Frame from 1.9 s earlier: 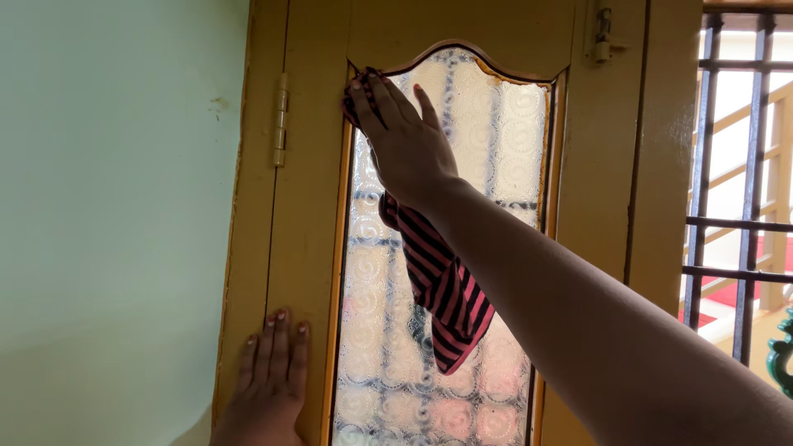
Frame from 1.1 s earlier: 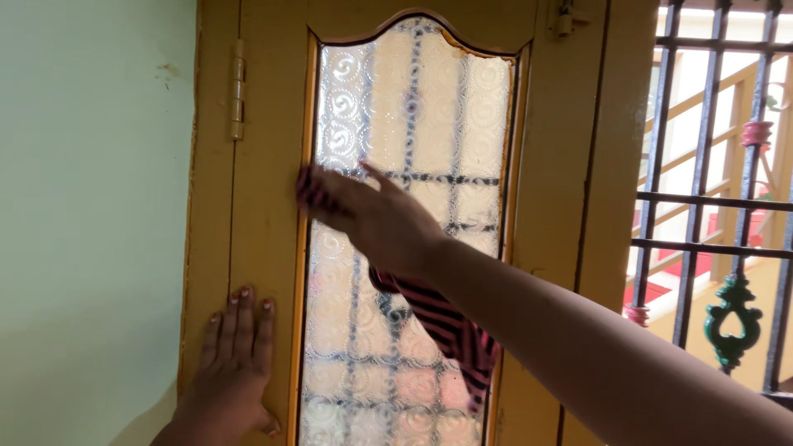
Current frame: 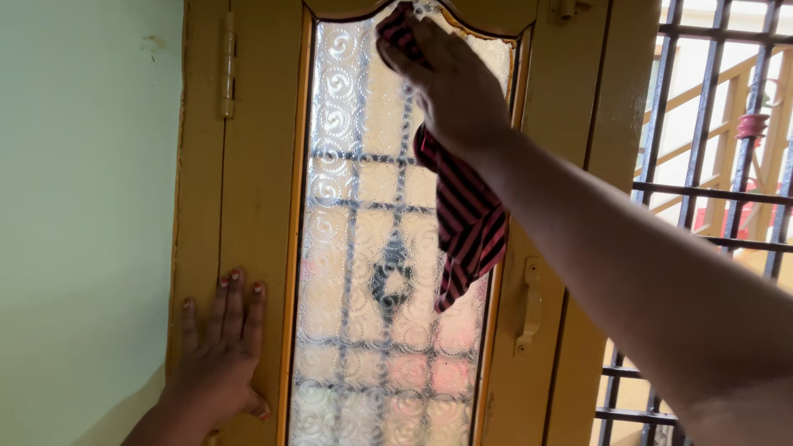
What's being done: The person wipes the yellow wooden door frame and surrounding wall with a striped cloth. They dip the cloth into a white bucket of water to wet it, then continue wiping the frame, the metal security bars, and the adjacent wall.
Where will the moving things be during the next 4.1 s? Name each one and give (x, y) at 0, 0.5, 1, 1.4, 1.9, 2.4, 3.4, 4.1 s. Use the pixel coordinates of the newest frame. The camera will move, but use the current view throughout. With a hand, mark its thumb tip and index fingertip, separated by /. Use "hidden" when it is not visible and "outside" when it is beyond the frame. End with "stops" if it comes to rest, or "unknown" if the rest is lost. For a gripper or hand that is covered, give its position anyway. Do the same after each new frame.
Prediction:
pink and black striped cloth: (461, 192) (394, 340) (437, 367) (501, 181) (471, 244) (452, 384) outside outside
left hand: (263, 417)/(253, 286) (263, 422)/(254, 290) (261, 422)/(256, 293) (261, 422)/(257, 295) (266, 417)/(259, 288) (266, 418)/(256, 294) (263, 436)/(250, 299) (263, 443)/(252, 301)
right hand: (412, 85)/(378, 43) (345, 245)/(291, 216) (357, 318)/(314, 307) (458, 97)/(419, 74) (471, 140)/(425, 113) (427, 303)/(393, 278) outside outside

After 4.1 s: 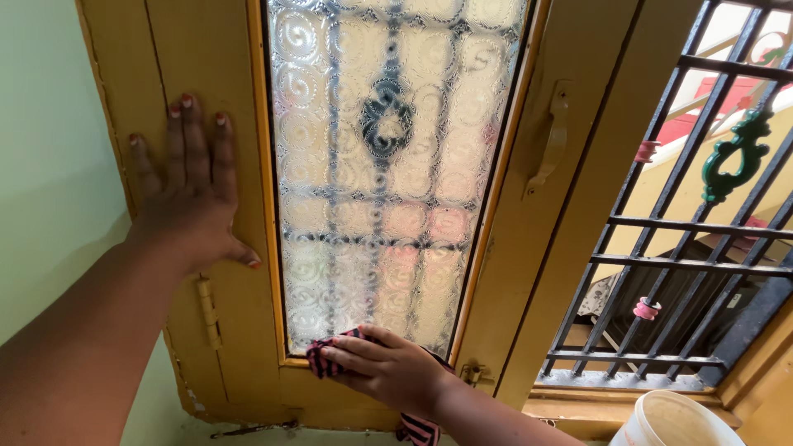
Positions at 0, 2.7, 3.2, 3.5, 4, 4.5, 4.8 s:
pink and black striped cloth: (337, 357) outside outside outside outside outside outside
right hand: (358, 378)/(329, 370) outside unknown

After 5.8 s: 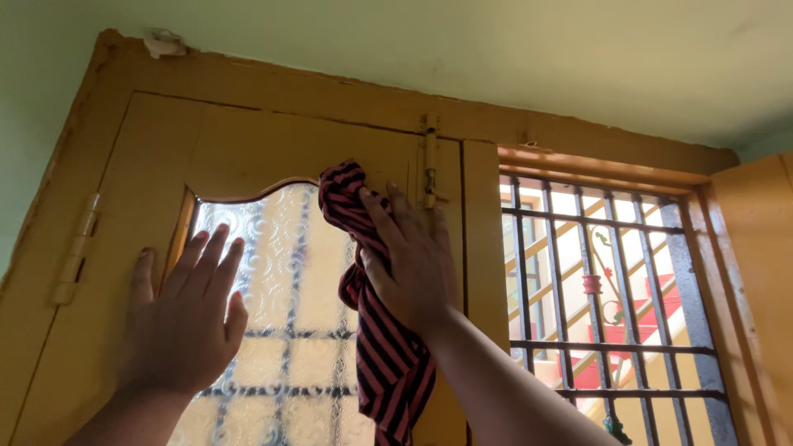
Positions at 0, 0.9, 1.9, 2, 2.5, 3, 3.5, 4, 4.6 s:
pink and black striped cloth: (378, 316) (397, 352) (386, 346) (377, 342) (345, 305) (342, 308) (328, 299) (389, 216) (375, 219)
left hand: (231, 295)/(231, 241) (288, 410)/(252, 317) (363, 230)/(329, 230) (370, 231)/(329, 224) (299, 232)/(275, 197) (307, 270)/(292, 239) (300, 228)/(259, 212) (409, 122)/(418, 98) (400, 141)/(424, 105)
right hand: (363, 251)/(368, 190) (378, 257)/(379, 202) (374, 266)/(368, 222) (369, 269)/(363, 227) (358, 248)/(402, 184) (377, 223)/(378, 185) (389, 196)/(390, 156) (389, 208)/(400, 160) (384, 208)/(402, 161)

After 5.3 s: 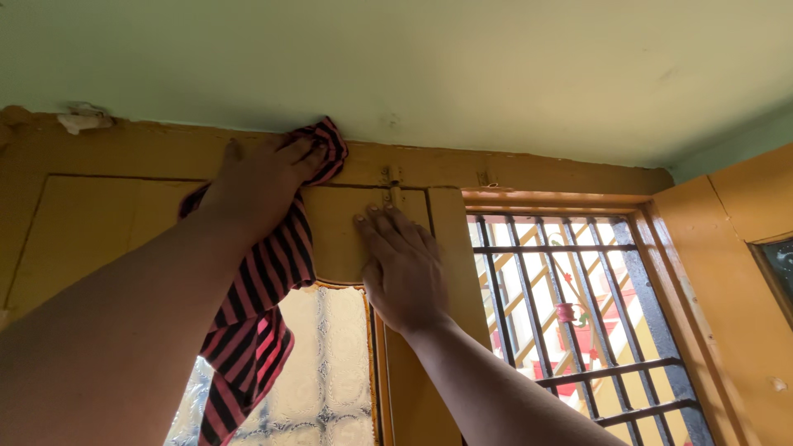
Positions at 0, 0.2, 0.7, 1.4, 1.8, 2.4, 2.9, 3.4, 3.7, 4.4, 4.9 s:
pink and black striped cloth: (270, 273) (247, 275) (178, 283) (75, 289) (55, 295) (70, 331) (64, 341) (20, 391) (4, 435) outside outside
left hand: (293, 181)/(320, 148) (275, 177)/(305, 146) (208, 172)/(246, 146) (96, 166)/(128, 138) (65, 186)/(104, 146) (46, 224)/(61, 177) (38, 243)/(51, 185) (8, 267)/(36, 211) outside/(18, 238) outside outside
right hand: (377, 257)/(362, 216) (378, 257)/(362, 217) (377, 259)/(363, 219) (376, 261)/(363, 219) (378, 254)/(367, 216) (373, 261)/(373, 218) (169, 306)/(182, 221) (164, 329)/(173, 237) (159, 338)/(169, 240) (155, 355)/(168, 251) (146, 363)/(168, 262)

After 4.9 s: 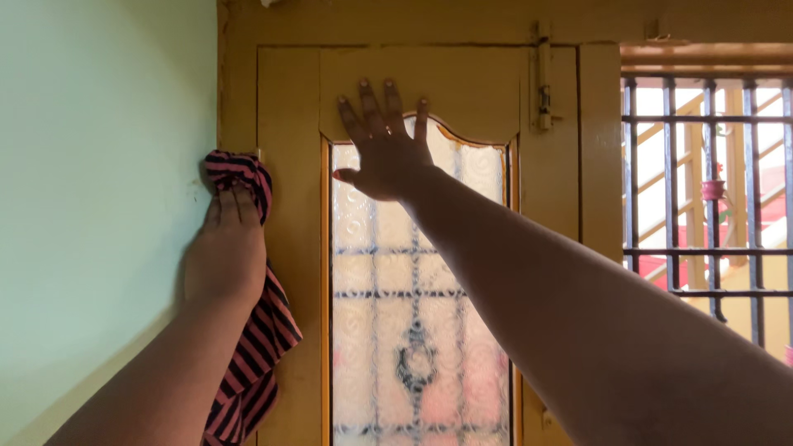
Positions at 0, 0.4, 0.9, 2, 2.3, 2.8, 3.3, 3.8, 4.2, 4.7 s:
pink and black striped cloth: (263, 316) (261, 345) outside outside outside outside outside outside outside outside
left hand: (246, 233)/(235, 190) (246, 255)/(238, 212) (250, 376)/(243, 331) outside outside outside outside outside outside outside
right hand: (335, 175)/(341, 102) (299, 218)/(304, 150) (286, 316)/(293, 240) (297, 360)/(301, 289) (303, 347)/(303, 278) (302, 335)/(304, 271) outside outside outside outside

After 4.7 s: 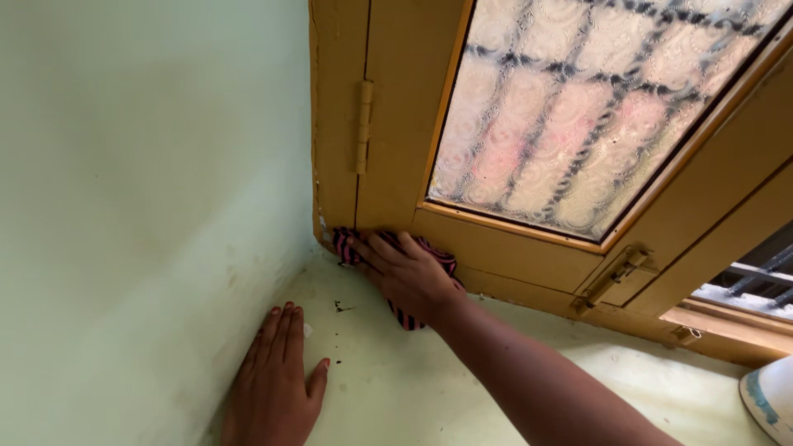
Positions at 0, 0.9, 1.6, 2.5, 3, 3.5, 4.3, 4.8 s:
pink and black striped cloth: (396, 273) (517, 325) outside hidden hidden hidden hidden hidden
left hand: (324, 360)/(296, 304) (311, 363)/(290, 308) (451, 293)/(468, 251) unknown
right hand: (381, 279)/(362, 258) (534, 329)/(509, 303) outside unknown

